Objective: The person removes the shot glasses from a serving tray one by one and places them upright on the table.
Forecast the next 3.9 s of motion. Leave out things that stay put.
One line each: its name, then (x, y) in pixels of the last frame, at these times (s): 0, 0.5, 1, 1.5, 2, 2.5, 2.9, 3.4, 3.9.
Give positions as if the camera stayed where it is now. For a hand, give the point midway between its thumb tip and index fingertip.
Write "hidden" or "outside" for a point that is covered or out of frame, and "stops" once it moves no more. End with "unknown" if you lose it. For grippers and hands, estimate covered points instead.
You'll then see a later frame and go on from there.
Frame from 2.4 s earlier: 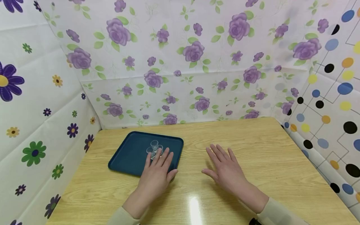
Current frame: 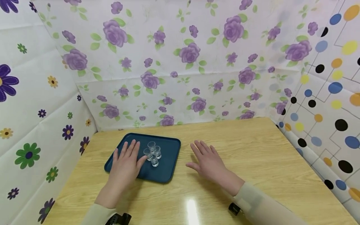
left hand: (142, 148) (134, 146) (129, 147) (127, 148) (122, 149) (118, 153) (118, 155) (117, 156) (120, 158)
right hand: (187, 153) (181, 155) (175, 156) (172, 159) unknown

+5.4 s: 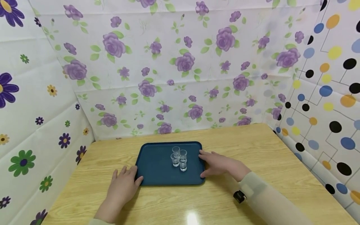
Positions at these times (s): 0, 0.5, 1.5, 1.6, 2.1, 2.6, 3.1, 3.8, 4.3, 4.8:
dark blue serving tray: (170, 162) (180, 163) (183, 162) stops
clear shot glass: (183, 164) (194, 164) (197, 162) (197, 162) (197, 162) (197, 162) (197, 162) (197, 162) (197, 162) (201, 162)
clear shot glass: (183, 154) (193, 154) (195, 153) stops
clear shot glass: (175, 160) (185, 160) (188, 159) stops
left hand: (139, 171) (148, 172) (147, 162) (147, 161) stops
right hand: (197, 163) (206, 162) (210, 159) (209, 158) (206, 156) (200, 155) (197, 157) (193, 160) (194, 160) (198, 160)

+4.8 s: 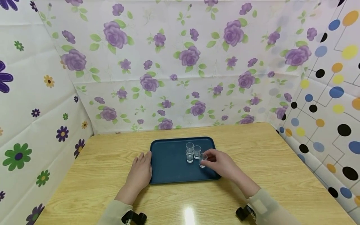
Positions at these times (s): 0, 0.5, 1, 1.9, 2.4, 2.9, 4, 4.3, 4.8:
clear shot glass: (203, 161) (212, 155) (224, 148) (230, 143) stops
right hand: (199, 158) (208, 152) (221, 144) (227, 140) (226, 140) (227, 136) (203, 140) (199, 142) (197, 146)

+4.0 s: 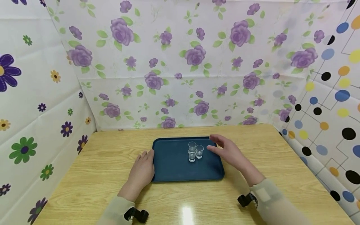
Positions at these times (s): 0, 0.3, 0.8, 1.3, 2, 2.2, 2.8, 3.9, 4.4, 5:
clear shot glass: (200, 152) (200, 152) (200, 152) (200, 151) (200, 152) (200, 152) (202, 152) (218, 150) (227, 150) (235, 151)
right hand: (206, 140) (202, 142) (199, 146) (197, 149) (196, 149) (196, 150) (199, 149) (215, 147) (224, 147) (231, 146)

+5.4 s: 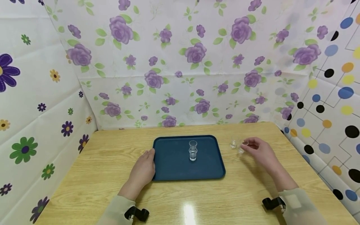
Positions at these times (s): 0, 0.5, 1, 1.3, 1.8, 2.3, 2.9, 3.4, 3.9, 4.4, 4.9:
right hand: (238, 142) (242, 138) (241, 137) (240, 137) (240, 135) (236, 132) (226, 130) (207, 135) (196, 140) (193, 144) (192, 151)

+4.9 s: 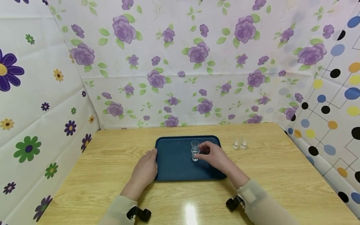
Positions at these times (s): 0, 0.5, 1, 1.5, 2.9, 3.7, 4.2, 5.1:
clear shot glass: (195, 155) (195, 155) (197, 155) (202, 152) (233, 151) (240, 154) stops
right hand: (194, 151) (193, 152) (193, 152) (199, 150) (228, 148) (235, 150) stops

